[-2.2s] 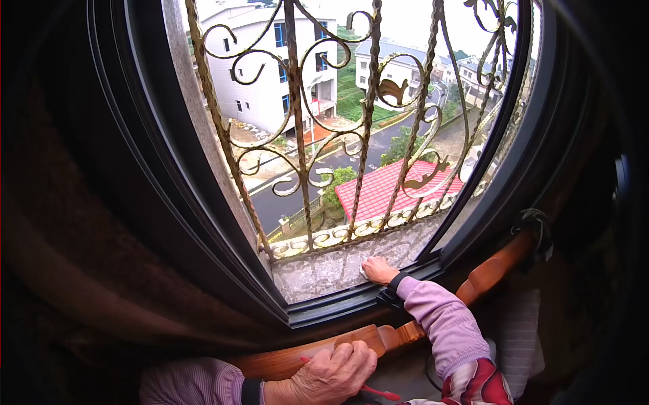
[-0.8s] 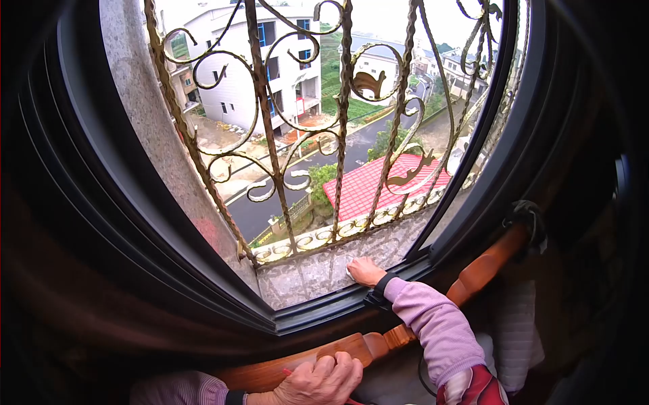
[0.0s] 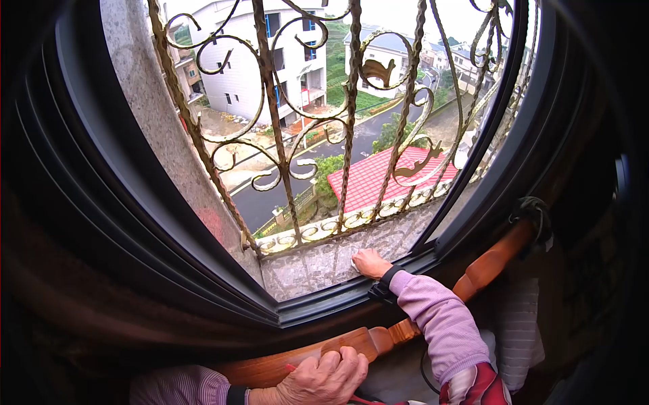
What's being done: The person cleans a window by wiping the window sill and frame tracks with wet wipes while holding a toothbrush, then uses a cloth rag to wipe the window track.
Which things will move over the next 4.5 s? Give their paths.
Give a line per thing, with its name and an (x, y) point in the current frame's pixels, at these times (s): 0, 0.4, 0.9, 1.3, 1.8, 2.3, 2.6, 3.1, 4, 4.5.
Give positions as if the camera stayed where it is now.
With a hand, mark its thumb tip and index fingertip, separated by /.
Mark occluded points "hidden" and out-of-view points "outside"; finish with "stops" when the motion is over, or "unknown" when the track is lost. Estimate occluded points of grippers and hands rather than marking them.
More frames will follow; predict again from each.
white wet wipe: (355, 265) (356, 264) (356, 263) (356, 264) (355, 264) (354, 264) (338, 268) (321, 254) (324, 251) (326, 273)
red toothbrush: (345, 394) (345, 395) (298, 369) (344, 396) (346, 395) (345, 395) (293, 369) stops
left hand: (352, 384)/(363, 360) (348, 374)/(362, 355) (345, 374)/(358, 357) (350, 381)/(363, 358) (350, 378)/(362, 357) (351, 385)/(364, 361) (350, 374)/(365, 356) (346, 373)/(358, 356) (347, 380)/(356, 354) (348, 384)/(353, 359)
right hand: (357, 263)/(360, 263) (357, 262)/(360, 262) (359, 261)/(361, 261) (358, 262)/(361, 262) (357, 262)/(360, 262) (358, 261)/(359, 262) (345, 268)/(346, 268) (326, 258)/(324, 254) (329, 256)/(326, 250) (335, 276)/(327, 276)

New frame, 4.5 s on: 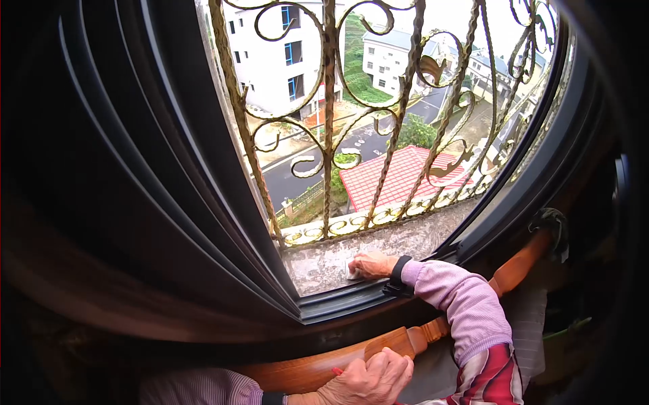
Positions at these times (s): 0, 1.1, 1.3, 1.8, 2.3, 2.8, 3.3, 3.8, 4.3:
white wet wipe: (351, 269) (416, 221) (420, 230) (404, 229) (375, 235) (334, 260) (306, 262) (294, 261) (346, 253)
left hand: (393, 386)/(402, 360) (392, 384)/(403, 357) (391, 383)/(403, 356) (392, 386)/(404, 357) (388, 374)/(404, 355) (392, 384)/(400, 358) (390, 374)/(404, 354) stops
right hand: (360, 273)/(352, 272) (419, 225)/(422, 222) (421, 239)/(423, 237) (408, 230)/(410, 227) (380, 239)/(382, 238) (346, 258)/(339, 249) (321, 275)/(305, 270) (310, 274)/(295, 268) (353, 261)/(350, 259)

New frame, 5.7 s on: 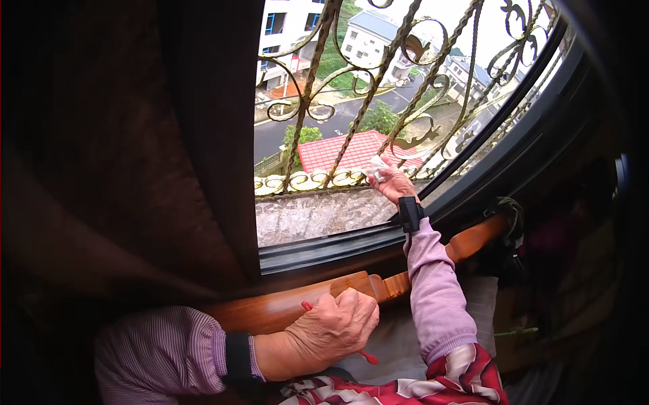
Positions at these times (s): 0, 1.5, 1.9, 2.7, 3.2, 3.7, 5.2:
white wet wipe: (379, 169) hidden (366, 133) (384, 214) (363, 230) (298, 244) (284, 232)
red toothbrush: (341, 333) (317, 313) (313, 311) (314, 322) (316, 323) (317, 323) (313, 332)
left hand: (353, 329)/(365, 303) (360, 318)/(362, 303) (353, 326)/(362, 303) (352, 319)/(363, 297) stops
right hand: (379, 170)/(380, 157) (358, 112)/(356, 108) (357, 132)/(357, 128) (384, 220)/(386, 220) (366, 242)/(367, 239) (303, 252)/(303, 247) (287, 225)/(284, 222)

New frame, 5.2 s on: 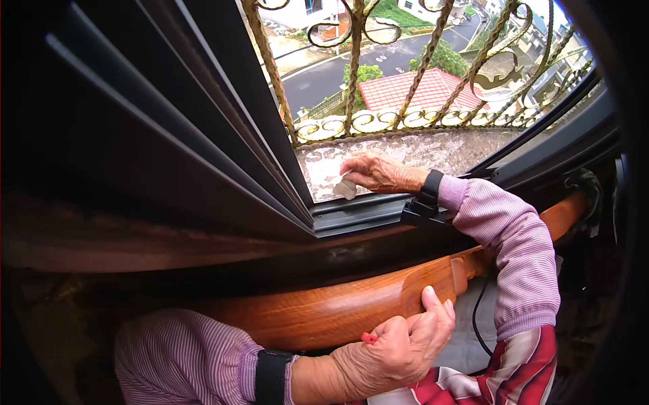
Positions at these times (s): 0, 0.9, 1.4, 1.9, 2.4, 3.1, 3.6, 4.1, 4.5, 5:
white wet wipe: (346, 187) (382, 194) (400, 190) (397, 154) (396, 196) (428, 168) (447, 183) (453, 183) (515, 191) (499, 204)
red toothbrush: (369, 339) (366, 336) (366, 335) (367, 336) (367, 337) (373, 330) (374, 326) (420, 355) (601, 216) (520, 147)
left hand: (425, 324)/(441, 304) (421, 326)/(439, 304) (424, 327)/(441, 303) (424, 324)/(442, 302) (425, 330)/(439, 303) (420, 330)/(443, 306) (420, 330)/(440, 306) (428, 332)/(451, 300) (584, 200)/(594, 164) (528, 169)/(495, 139)
right hand: (349, 178)/(346, 173) (390, 182)/(392, 179) (393, 165)/(402, 169) (405, 173)/(404, 173) (404, 177)/(409, 160) (433, 149)/(435, 160) (465, 136)/(459, 144) (477, 136)/(464, 139) (492, 127)/(475, 116) (522, 131)/(486, 109)

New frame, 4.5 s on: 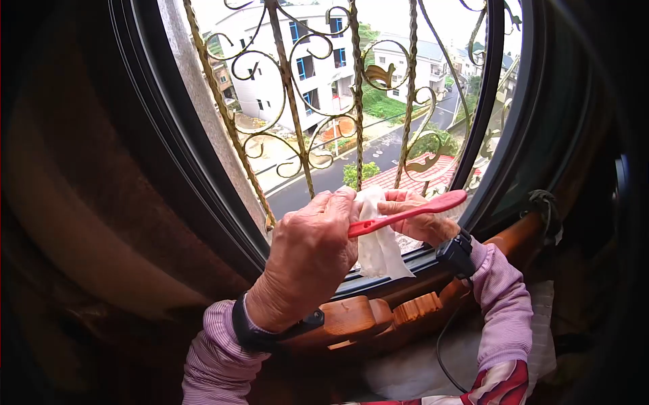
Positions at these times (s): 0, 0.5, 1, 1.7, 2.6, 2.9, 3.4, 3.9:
white wet wipe: (378, 235) (357, 243) (371, 219) (358, 221) (386, 241) (326, 271) (299, 285) (366, 265)
red toothbrush: (390, 219) (361, 210) (297, 169) (272, 179) (330, 340) (285, 333) (285, 338) (288, 343)
left hand: (354, 217)/(352, 200) (362, 219)/(348, 211) (316, 187)/(323, 194) (301, 173)/(309, 176) (339, 336)/(357, 321) (336, 331)/(348, 313) (340, 332)/(351, 312) (335, 329)/(347, 312)
right hand: (383, 204)/(375, 200) (361, 201)/(348, 197) (409, 182)/(401, 173) (416, 227)/(418, 219) (382, 230)/(373, 229) (328, 267)/(319, 268) (306, 287)/(299, 284) (373, 265)/(370, 265)

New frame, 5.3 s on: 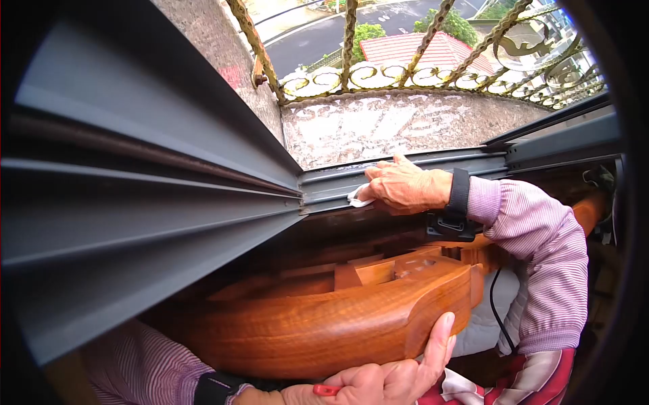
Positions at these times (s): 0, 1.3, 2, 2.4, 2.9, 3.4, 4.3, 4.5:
white wet wipe: (360, 196) (508, 117) (505, 170) (498, 191) (421, 193) (479, 150) (421, 173) (355, 170)
left hand: (416, 357)/(442, 329) (413, 366)/(446, 337) (410, 350)/(442, 333) (413, 363)/(444, 336) (414, 367)/(447, 338) (405, 366)/(440, 342) (412, 376)/(441, 343) (414, 364)/(444, 338)
right hand: (383, 204)/(367, 202) (517, 120)/(503, 112) (516, 186)/(514, 182) (492, 185)/(494, 182) (410, 177)/(410, 180) (485, 160)/(487, 158) (404, 154)/(402, 151) (376, 203)/(362, 189)

